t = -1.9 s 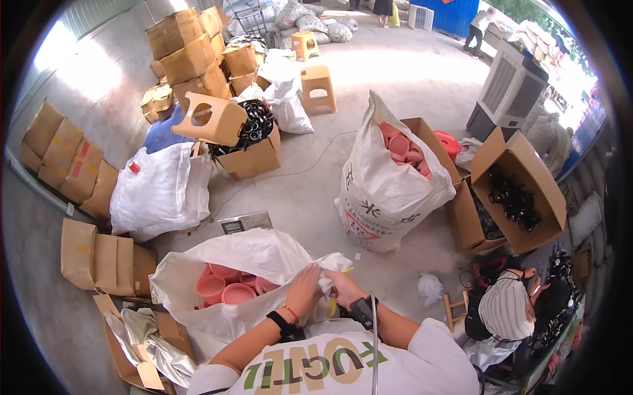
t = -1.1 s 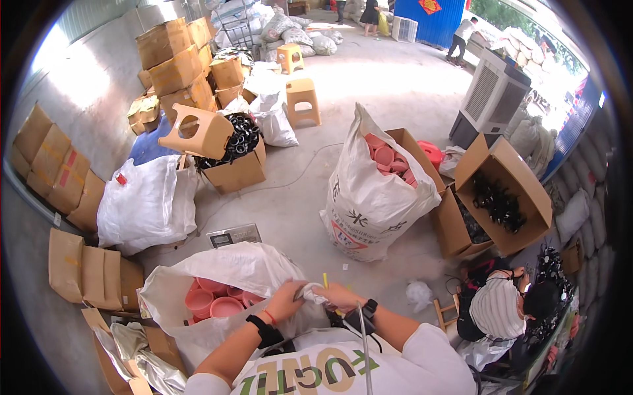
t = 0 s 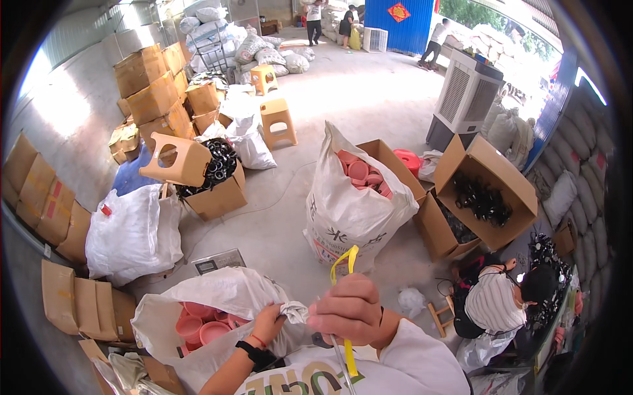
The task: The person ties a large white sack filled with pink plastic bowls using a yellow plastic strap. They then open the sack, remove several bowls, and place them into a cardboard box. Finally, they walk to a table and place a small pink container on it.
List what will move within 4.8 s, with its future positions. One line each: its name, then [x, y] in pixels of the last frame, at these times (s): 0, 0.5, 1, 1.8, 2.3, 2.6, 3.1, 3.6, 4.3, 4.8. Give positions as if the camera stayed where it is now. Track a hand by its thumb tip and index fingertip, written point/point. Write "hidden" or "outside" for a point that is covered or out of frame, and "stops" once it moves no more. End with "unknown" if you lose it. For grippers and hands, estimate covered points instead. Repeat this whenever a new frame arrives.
large white woven sack of pink bowls: [218, 321] [216, 319] [217, 320] [215, 321] [218, 317] [216, 321] [207, 320] [202, 318] [210, 319] [211, 317]
yellow plastic strap: [348, 267] [347, 270] [312, 243] [263, 306] [261, 300] [274, 292] [260, 305] [227, 335] [332, 308] [269, 300]
long metal sack needle: [341, 363] [338, 363] outside stops
left hand: [284, 316]/[287, 309] [284, 317]/[286, 309] [286, 318]/[288, 309] [285, 319]/[288, 311] [280, 315]/[277, 312] [277, 315]/[273, 309] [271, 326]/[270, 322] [277, 331]/[280, 321] [268, 328]/[271, 315] [273, 323]/[271, 314]
right hand: [311, 331]/[309, 317] [307, 330]/[306, 319] [309, 248]/[301, 246] [271, 301]/[267, 298] [311, 322]/[310, 320] [268, 344]/[272, 342] [217, 353]/[218, 349] [244, 327]/[241, 325] [383, 285]/[382, 291] [280, 320]/[276, 308]

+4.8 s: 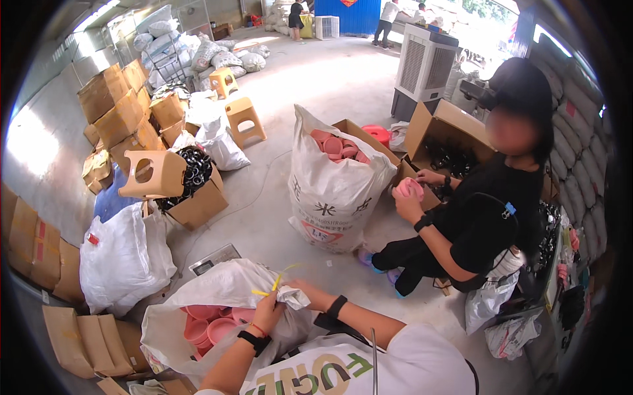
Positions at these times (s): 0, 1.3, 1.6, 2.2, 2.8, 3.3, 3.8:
large white woven sack of pink bowls: [223, 314] [226, 313] [220, 317] [215, 314] [264, 306] [265, 310] [235, 315]
yellow plastic strap: [275, 283] [284, 279] [293, 299] [279, 304] [279, 330] [275, 331] [275, 336]
left hand: [284, 305]/[281, 296] [281, 299]/[281, 294] [284, 296]/[284, 297] [276, 293]/[275, 297] [267, 283]/[268, 288] [264, 286]/[266, 289] [266, 295]/[268, 298]
right hand: [290, 301]/[284, 290] [300, 268]/[309, 280] [286, 324]/[301, 327] [260, 352]/[272, 348] outside outside [469, 380]/[477, 378]

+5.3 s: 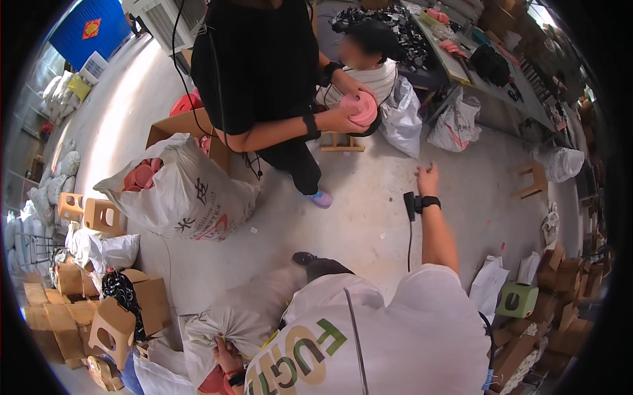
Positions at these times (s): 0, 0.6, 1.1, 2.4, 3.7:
large white woven sack of pink bowls: [235, 328] [244, 330] [241, 328] [238, 331] [230, 344]
yellow plastic strap: [267, 342] [268, 330] [259, 331] stops
long metal sack needle: [356, 338] [383, 214] [465, 151] [366, 361] [328, 375]
left hand: [216, 337]/[221, 336] [213, 327]/[217, 325] [205, 332]/[210, 330] [209, 321]/[214, 319] [215, 321]/[220, 318]
right hand: [420, 168]/[428, 160] [426, 280]/[422, 268] [474, 171]/[469, 168] outside [220, 305]/[209, 310]

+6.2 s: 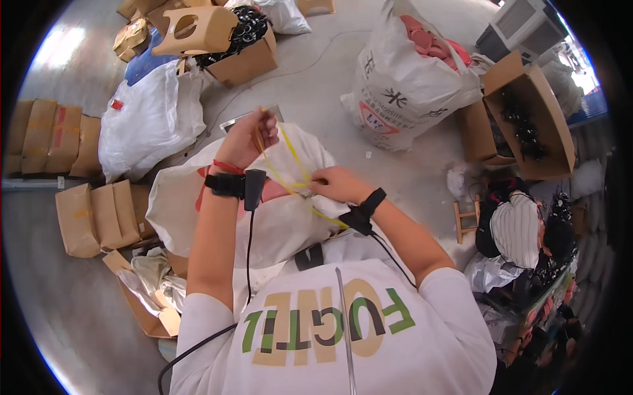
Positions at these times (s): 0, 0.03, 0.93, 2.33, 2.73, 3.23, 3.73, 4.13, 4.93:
large white woven sack of pink bowls: [259, 202] [265, 200] [246, 182] [259, 180] [250, 180] [246, 177] [250, 178] [243, 170] [253, 173]
yellow plastic strap: [289, 163] [293, 153] [294, 161] [299, 167] [303, 140] [295, 153] [298, 161] [304, 165] [300, 185]
left hand: [255, 114]/[268, 122] [248, 106]/[267, 110] [313, 180]/[314, 178] [305, 176]/[299, 177] [306, 163]/[305, 171] [305, 172]/[308, 177] [305, 154]/[304, 159] [312, 164]/[315, 168] [294, 173]/[290, 179]
right hand: [313, 186]/[316, 185] [313, 184]/[316, 184] [315, 170]/[319, 170] [340, 168]/[340, 165] [322, 145]/[317, 147] [321, 148]/[318, 148] [324, 176]/[321, 170] [322, 176]/[320, 173] [337, 186]/[340, 185]

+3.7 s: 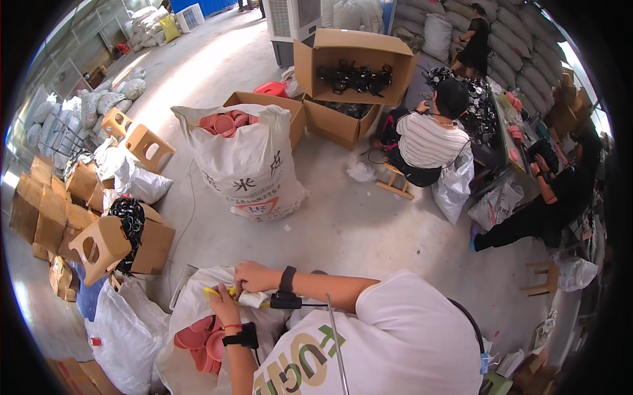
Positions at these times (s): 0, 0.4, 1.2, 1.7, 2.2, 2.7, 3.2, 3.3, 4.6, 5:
large white woven sack of pink bowls: [208, 328] [200, 326] [210, 323] [210, 325] [215, 345] stops
yellow plastic strap: [220, 292] [228, 290] [242, 303] [249, 304] [194, 337] [166, 356] [310, 334] [303, 340] [224, 353] [220, 351]
long metal sack needle: [337, 343] [337, 343] [337, 343] [337, 343] [337, 343] [239, 332] [317, 290] [302, 297] [275, 307] [266, 304]
left hand: [220, 284]/[224, 287] [234, 284]/[237, 285] [230, 300]/[234, 305] [230, 298]/[239, 303] [158, 379]/[151, 369] [184, 355]/[191, 351] [289, 343]/[292, 332] [265, 335]/[267, 317] [267, 329]/[272, 323] [258, 331]/[254, 329]
right hand: [242, 286]/[238, 284] [241, 287]/[240, 286] [264, 281]/[265, 278] [239, 263]/[248, 273] [320, 315]/[288, 287] [231, 346]/[218, 333] [298, 307]/[296, 314] [293, 323]/[296, 328] [269, 319]/[262, 317] [266, 315]/[261, 313]

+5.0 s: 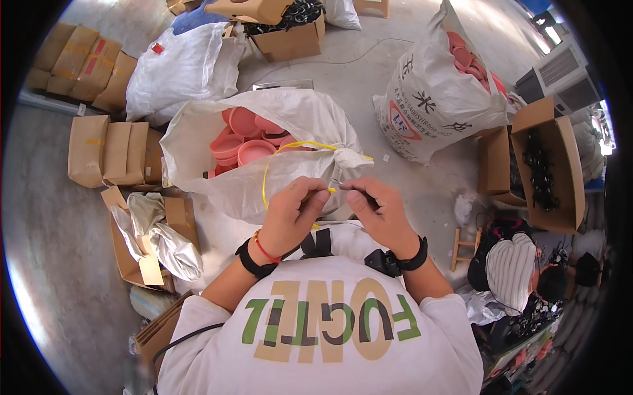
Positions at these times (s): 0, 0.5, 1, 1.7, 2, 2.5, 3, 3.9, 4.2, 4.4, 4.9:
yellow plastic strap: [269, 166] [266, 164] [277, 188] [299, 205] [312, 229] [335, 225] [336, 232] [291, 202] [297, 195] [334, 167] [301, 177]
long metal sack needle: [346, 188] [340, 197] [327, 177] [349, 175] [413, 170] [490, 252] [492, 325] [362, 193] [337, 196] [328, 161] [327, 205]
left hand: [322, 197]/[322, 192] [312, 192]/[312, 187] [266, 157]/[282, 159] [277, 189]/[289, 191] [259, 176]/[262, 174] [266, 158]/[270, 139] [249, 138]/[255, 131] [302, 172]/[299, 157] [313, 164]/[312, 160] [319, 175]/[320, 172] [311, 132]/[315, 127]
right hand: [350, 199]/[347, 191] [341, 202]/[339, 196] [347, 199]/[344, 184] [339, 184]/[331, 201] [419, 157]/[403, 166] [487, 252]/[477, 244] [464, 326]/[458, 313] [341, 202]/[338, 197] [335, 206]/[333, 202] [325, 180]/[323, 174] [318, 202]/[312, 207]

